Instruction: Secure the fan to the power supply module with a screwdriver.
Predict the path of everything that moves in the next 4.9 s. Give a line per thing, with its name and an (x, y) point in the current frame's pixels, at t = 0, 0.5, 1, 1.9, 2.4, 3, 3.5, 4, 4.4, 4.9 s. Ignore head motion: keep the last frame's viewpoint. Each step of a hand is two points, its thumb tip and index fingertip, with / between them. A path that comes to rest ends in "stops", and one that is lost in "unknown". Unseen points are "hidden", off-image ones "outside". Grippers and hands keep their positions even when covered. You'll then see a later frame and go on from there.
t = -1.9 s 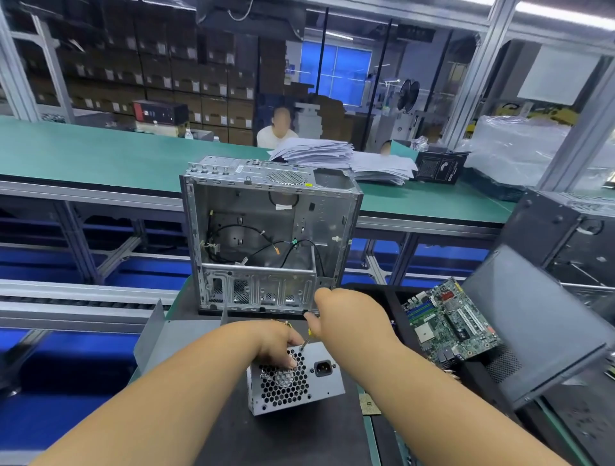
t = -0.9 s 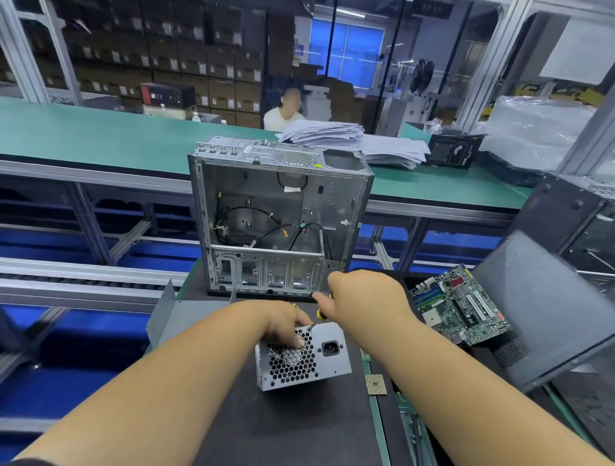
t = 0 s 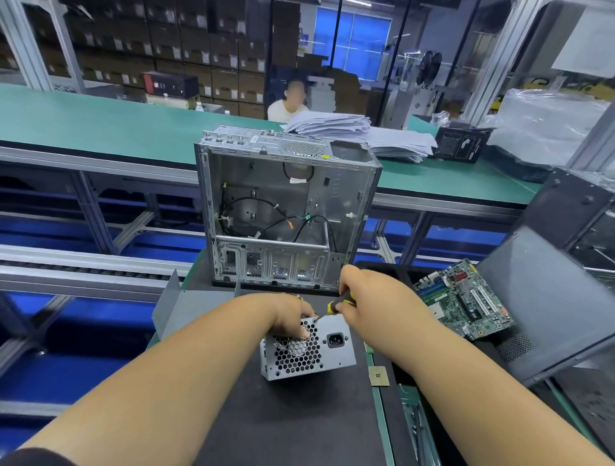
grey metal power supply with fan grille: (307, 349) (307, 349) (307, 349) (306, 347) (305, 344) (305, 342) (300, 345) (299, 337) stops
yellow and black screwdriver: (333, 307) (331, 305) (327, 303) (327, 298) (330, 294) (379, 272) (360, 292) (371, 284) (342, 263) (267, 276)
left hand: (308, 334)/(313, 313) (308, 334)/(312, 314) (307, 334)/(313, 316) (307, 330)/(311, 314) (306, 326)/(310, 310) (313, 306)/(304, 320) (310, 305)/(290, 321) (310, 294)/(296, 310) (263, 285)/(272, 282) (156, 342)/(165, 338)
right hand: (336, 299)/(345, 293) (333, 299)/(343, 291) (325, 289)/(339, 284) (320, 285)/(338, 288) (323, 278)/(344, 283) (393, 256)/(393, 276) (351, 290)/(356, 303) (367, 289)/(361, 289) (338, 265)/(335, 256) (279, 273)/(275, 274)

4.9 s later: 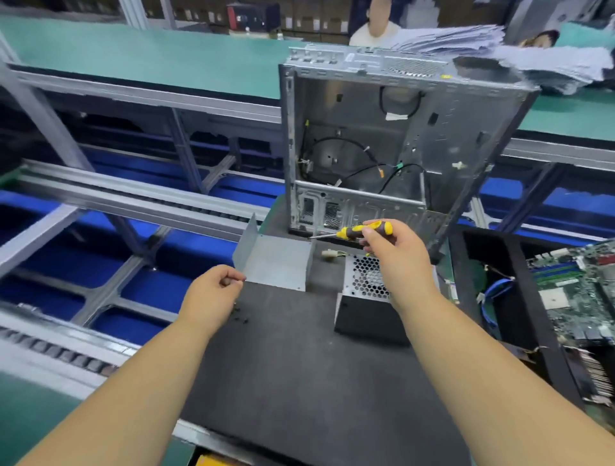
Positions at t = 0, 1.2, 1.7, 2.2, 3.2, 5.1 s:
yellow and black screwdriver: (354, 232) (342, 240) (408, 246) (464, 255) (450, 266) (433, 267)
small black screw: hidden hidden (341, 258) (382, 262) (414, 304) (412, 302)
left hand: (236, 282)/(245, 280) (250, 296)/(249, 300) (335, 260)/(341, 257) (375, 265)/(383, 262) (342, 273)/(345, 263) (359, 256)/(346, 254)
right hand: (368, 229)/(363, 230) (359, 238)/(354, 241) (433, 232)/(426, 248) (495, 243)/(485, 255) (453, 249)/(467, 265) (431, 230)/(464, 246)

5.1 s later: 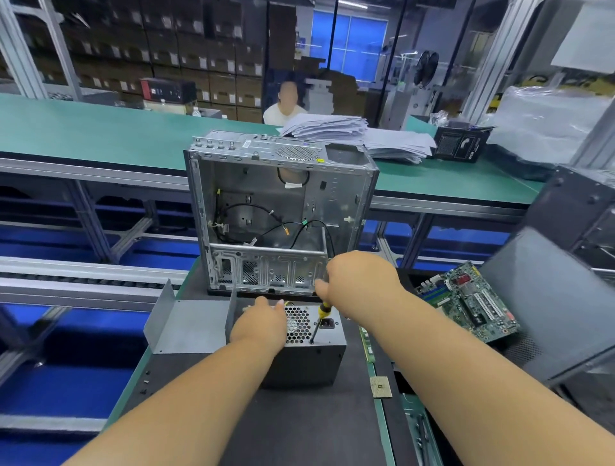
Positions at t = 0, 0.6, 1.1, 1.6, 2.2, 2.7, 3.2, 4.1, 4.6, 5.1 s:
left hand: (274, 307)/(263, 307) (276, 305)/(263, 307) (260, 325)/(268, 289) (258, 332)/(276, 294) (262, 329)/(274, 294) (261, 331)/(274, 292) (262, 330)/(274, 296) (260, 331)/(277, 295) (261, 332)/(276, 296) (265, 330)/(268, 298)
right hand: (320, 277)/(343, 286) (318, 278)/(318, 267) (304, 280)/(316, 276) (315, 279)/(332, 277) (308, 275)/(328, 285) (316, 281)/(324, 283) (309, 283)/(318, 278) (310, 280)/(327, 284) (312, 298)/(298, 274) (315, 298)/(314, 278)

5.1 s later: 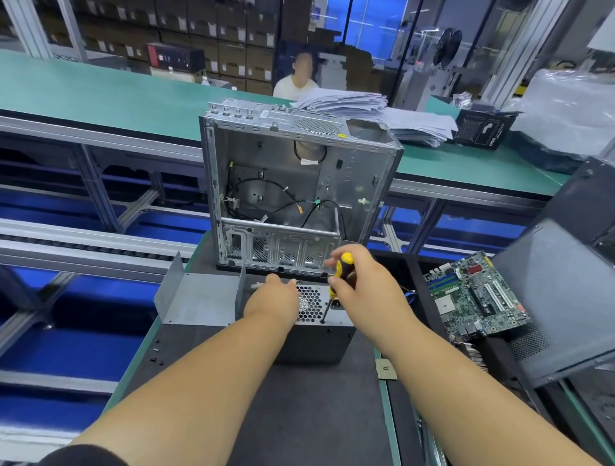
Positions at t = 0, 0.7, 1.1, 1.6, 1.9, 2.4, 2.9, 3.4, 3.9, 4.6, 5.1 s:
yellow and black screwdriver: (336, 283) (331, 286) (332, 285) (335, 282) (334, 285) (332, 285) (346, 277) (303, 289) (220, 298) (204, 289) (238, 278)
small black screw: hidden hidden hidden hidden hidden hidden hidden hidden hidden (148, 348) (198, 297)
left hand: (275, 307)/(278, 275) (275, 300)/(283, 272) (274, 304)/(284, 272) (272, 307)/(286, 273) (273, 305)/(284, 272) (284, 287)/(274, 281) (290, 279)/(276, 290) (225, 313)/(230, 313) (136, 372)/(134, 360) (145, 341)/(145, 341) (195, 305)/(197, 298)
right hand: (331, 277)/(332, 258) (326, 279)/(331, 275) (329, 280)/(310, 247) (329, 274)/(323, 247) (329, 276)/(318, 247) (326, 276)/(321, 250) (342, 276)/(350, 232) (312, 285)/(320, 279) (230, 292)/(232, 283) (216, 283)/(213, 273) (251, 273)/(250, 260)

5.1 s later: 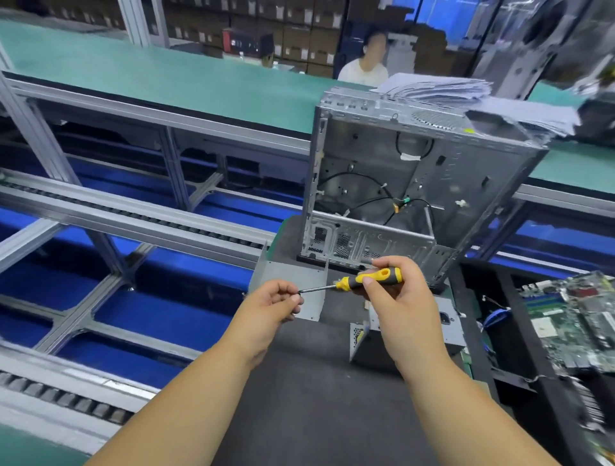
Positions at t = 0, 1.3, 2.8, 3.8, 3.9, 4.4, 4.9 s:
yellow and black screwdriver: (354, 282) (426, 293) (411, 293) (408, 295) (411, 295) (412, 303) (409, 307)
small black screw: (299, 292) (393, 328) (385, 330) stops
left hand: (295, 300)/(298, 294) (373, 319)/(369, 310) (372, 323)/(383, 321) (369, 322)/(382, 321) stops
right hand: (366, 278)/(370, 265) (423, 284)/(430, 259) (404, 284)/(418, 278) (393, 266)/(424, 271) (396, 254)/(437, 275) (412, 263)/(420, 269) (403, 282)/(421, 280)

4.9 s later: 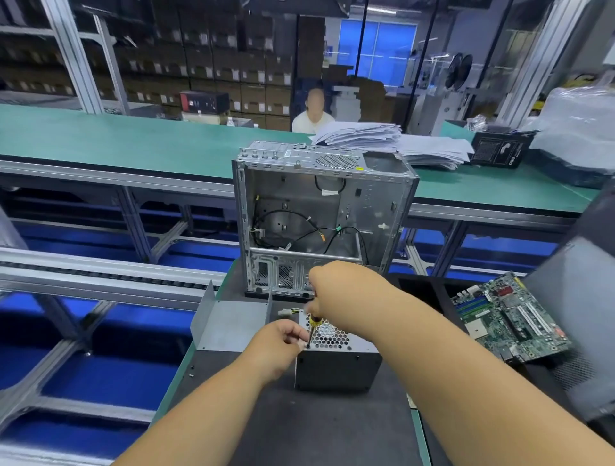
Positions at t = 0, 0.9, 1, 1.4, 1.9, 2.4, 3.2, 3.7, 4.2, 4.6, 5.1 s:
right hand: (310, 299)/(323, 295) (309, 279)/(330, 289) (311, 289)/(316, 285) (303, 285)/(328, 285) (301, 279)/(334, 289) (312, 279)/(334, 289) (315, 290)/(319, 288) (314, 289)/(321, 288) (309, 293)/(308, 287) (320, 301)/(305, 294) (298, 294)/(316, 288)

